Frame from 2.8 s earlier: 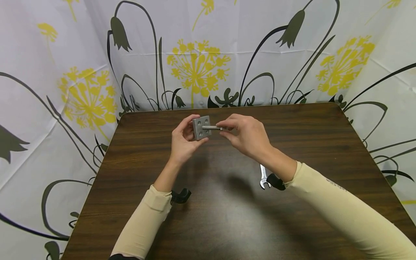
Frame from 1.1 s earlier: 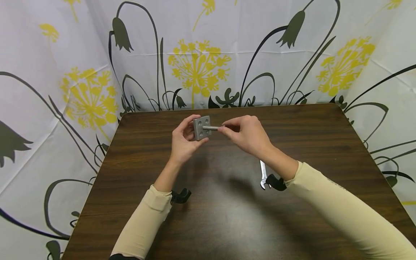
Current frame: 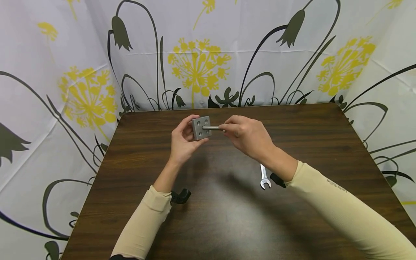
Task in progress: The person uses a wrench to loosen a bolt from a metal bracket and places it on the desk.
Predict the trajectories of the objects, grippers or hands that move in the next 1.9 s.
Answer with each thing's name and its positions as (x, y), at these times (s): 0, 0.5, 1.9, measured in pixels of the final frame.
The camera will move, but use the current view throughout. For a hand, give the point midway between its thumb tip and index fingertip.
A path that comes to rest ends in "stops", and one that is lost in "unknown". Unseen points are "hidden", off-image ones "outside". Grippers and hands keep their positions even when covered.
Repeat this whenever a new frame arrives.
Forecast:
square metal bracket with holes: (202, 128) (201, 128) (215, 156)
steel bolt: (213, 128) (225, 126) (240, 158)
left hand: (195, 129) (194, 129) (206, 157)
right hand: (214, 130) (219, 131) (232, 162)

